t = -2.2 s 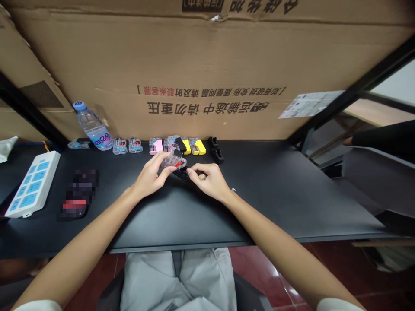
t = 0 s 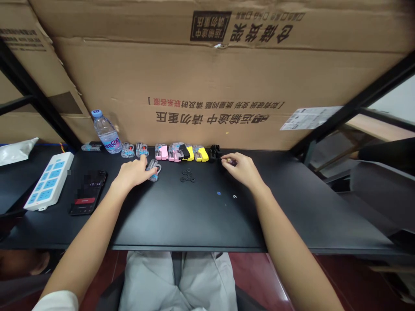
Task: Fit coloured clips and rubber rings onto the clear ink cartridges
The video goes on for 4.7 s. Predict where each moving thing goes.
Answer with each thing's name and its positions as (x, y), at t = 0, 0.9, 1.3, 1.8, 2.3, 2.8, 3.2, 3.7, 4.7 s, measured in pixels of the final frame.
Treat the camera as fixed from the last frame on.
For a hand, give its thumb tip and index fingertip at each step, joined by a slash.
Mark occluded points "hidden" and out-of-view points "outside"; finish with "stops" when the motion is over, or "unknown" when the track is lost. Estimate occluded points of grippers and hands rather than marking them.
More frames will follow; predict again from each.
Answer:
clear ink cartridge: (154, 170) (153, 172) (156, 176) (145, 172) (135, 168) (126, 165) stops
black plastic clip: (220, 162) (221, 162) (226, 155) (224, 152) (220, 150) stops
clear ink cartridge: (178, 149) (178, 149) (178, 149) (178, 149) (178, 149) (180, 150) (187, 156) (176, 171) (170, 175)
black plastic clip: (184, 151) (184, 151) (184, 151) (184, 151) (184, 151) (189, 156) (194, 161) (184, 173) (184, 183)
purple precision screwdriver: (230, 161) (230, 164) (232, 159) (229, 159) (222, 162) (214, 166) (205, 169) (202, 179) (212, 178)
left hand: (158, 167)/(146, 164) (144, 154)/(137, 161) (160, 167)/(153, 173) (151, 171)/(146, 175) (133, 165)/(131, 167) (163, 168)/(164, 166) (164, 170)/(166, 157) (184, 177)/(184, 171) (180, 188)/(173, 176)
right hand: (224, 161)/(220, 160) (218, 170)/(222, 161) (225, 161)/(229, 151) (227, 159)/(227, 147) (196, 162)/(191, 149) (190, 160)/(184, 148) (197, 166)/(195, 157) (188, 180)/(185, 159) (209, 160)/(193, 171)

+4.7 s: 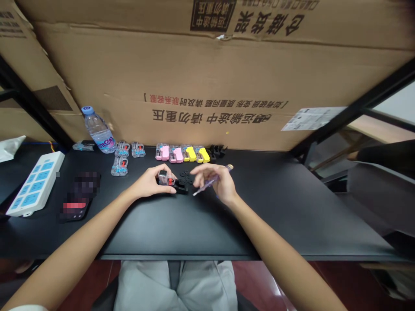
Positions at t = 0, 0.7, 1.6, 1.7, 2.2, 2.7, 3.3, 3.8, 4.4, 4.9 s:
black plastic clip: (181, 187) (182, 188) (181, 186) (181, 186) (181, 189) (182, 188) (181, 191) (182, 192) (177, 170) (179, 171)
purple precision screwdriver: (211, 181) (205, 174) (202, 178) (202, 178) (202, 180) (202, 179) (208, 175) (200, 177) stops
left hand: (177, 192)/(170, 179) (177, 194)/(177, 181) (178, 195)/(177, 183) (178, 195)/(177, 184) (178, 197)/(179, 185) (177, 196)/(180, 183) (177, 197)/(179, 180) (177, 199)/(177, 186) (174, 176)/(177, 165) (176, 178)/(179, 166)
right hand: (209, 162)/(191, 174) (189, 172)/(190, 180) (190, 178)/(184, 180) (190, 180)/(184, 181) (189, 184)/(181, 185) (190, 180)/(182, 182) (195, 173)/(190, 175) (188, 177)/(188, 178) (189, 176)/(184, 173) (188, 175)/(183, 174)

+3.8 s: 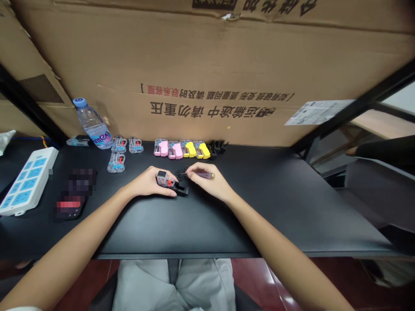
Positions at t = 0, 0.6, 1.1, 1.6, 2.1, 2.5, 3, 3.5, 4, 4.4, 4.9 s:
clear ink cartridge: (165, 180) (164, 171) (167, 172) (165, 173) (166, 175) (165, 176) (169, 175) (159, 165) (152, 154) (158, 158) (174, 164)
black plastic clip: (181, 189) (176, 167) (178, 167) (177, 168) (177, 172) (177, 171) (179, 169) (170, 160) (166, 157) (169, 164) (182, 174)
purple precision screwdriver: (200, 175) (201, 173) (200, 173) (197, 174) (198, 174) (197, 175) (200, 170) (199, 172) (197, 173) (210, 164) (195, 176)
left hand: (176, 197)/(176, 184) (173, 173)/(176, 161) (175, 175)/(178, 162) (174, 175)/(178, 163) (176, 178)/(179, 167) (176, 177)/(179, 166) (177, 176)/(180, 165) (172, 169)/(171, 157) (164, 159)/(155, 152) (173, 168)/(167, 156) (178, 174)/(175, 167)
right hand: (188, 174)/(187, 175) (188, 173)/(183, 170) (188, 172)/(182, 171) (186, 175)/(179, 172) (185, 175)/(180, 172) (183, 176)/(178, 173) (185, 165)/(181, 171) (188, 169)/(183, 173) (187, 172)/(183, 177) (203, 161)/(195, 164) (182, 177)/(185, 177)

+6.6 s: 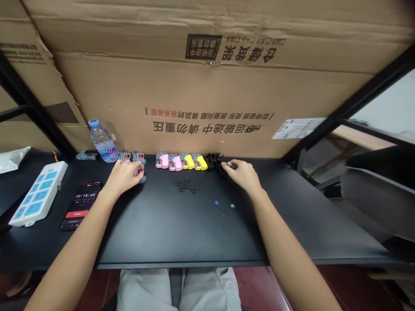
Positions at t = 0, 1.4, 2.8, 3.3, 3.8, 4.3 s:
black plastic clip: (220, 168) (223, 160) stops
pink plastic clip: (165, 161) (165, 161) (170, 185) (171, 185) (172, 186) (177, 186)
purple precision screwdriver: (230, 165) (218, 169) (187, 190) (195, 182) (196, 183) (193, 190)
left hand: (142, 171)/(143, 171) (160, 178)/(164, 166) (171, 192)/(169, 177) (174, 195)/(172, 178) (175, 195)/(172, 179) (177, 188)/(175, 183)
right hand: (222, 164)/(225, 168) (215, 172)/(209, 163) (186, 190)/(177, 183) (190, 181)/(187, 174) (195, 181)/(186, 174) (181, 193)/(178, 176)

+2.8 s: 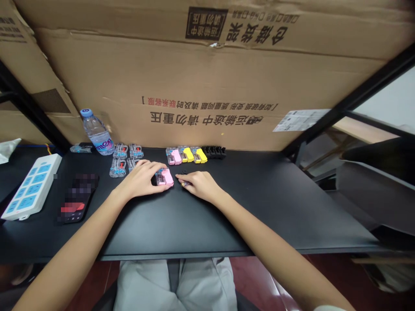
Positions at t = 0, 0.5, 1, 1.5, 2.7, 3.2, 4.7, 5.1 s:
pink plastic clip: (168, 178) (169, 179) (170, 179) (175, 180) (182, 187) (181, 190) (175, 174) (176, 174)
purple precision screwdriver: (185, 183) (193, 175) (194, 176) (192, 183) (205, 171) (202, 177) (200, 177) (197, 180)
left hand: (170, 186)/(167, 171) (172, 188)/(170, 171) (173, 188)/(170, 172) (175, 181)/(173, 176) (181, 194)/(179, 182) (179, 197)/(179, 185) (174, 181)/(174, 171) (175, 183)/(177, 172)
right hand: (184, 183)/(175, 176) (189, 174)/(185, 167) (194, 175)/(184, 167) (179, 186)/(176, 169) (205, 154)/(194, 173) (183, 175)/(185, 183) (187, 174)/(182, 175) (183, 180)/(176, 180)

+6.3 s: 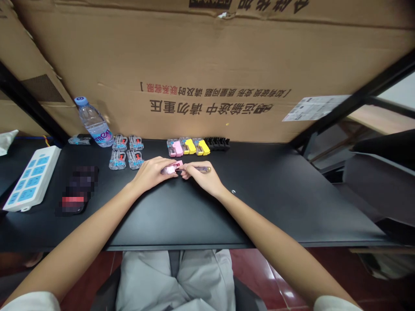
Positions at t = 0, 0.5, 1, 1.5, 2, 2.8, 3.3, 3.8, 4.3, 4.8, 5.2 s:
clear cartridge with pink cap: (171, 168) (160, 159) (164, 159) (169, 159) (173, 156) (164, 156) (154, 151) (156, 158) (151, 148) (146, 144) (147, 144)
pink plastic clip: (178, 164) (171, 164) (174, 169) (178, 175) (180, 169) (186, 168) (227, 153) (229, 151) (232, 155) stops
clear cartridge with pink clip: (175, 148) (175, 148) (175, 148) (175, 148) (175, 148) (175, 148) (175, 148) (175, 148) (175, 148) (167, 164) (168, 173)
purple precision screwdriver: (198, 169) (193, 177) (207, 165) (195, 176) (196, 169) (200, 169) (236, 152) (232, 151) (186, 169) (184, 181) (188, 186)
pink rubber ring: hidden (172, 179) (185, 172) (185, 172) (185, 172) (185, 172) (185, 172) (185, 172) hidden hidden hidden
left hand: (177, 175)/(178, 163) (172, 165)/(163, 158) unknown
right hand: (186, 168)/(179, 170) (179, 176)/(174, 179) (197, 157)/(190, 163) (181, 175)/(180, 171) (183, 170)/(182, 170) (188, 168)/(187, 168) (230, 156)/(231, 153) (221, 150)/(221, 147) (189, 168)/(176, 157) (181, 177)/(172, 171) (179, 183)/(173, 179)

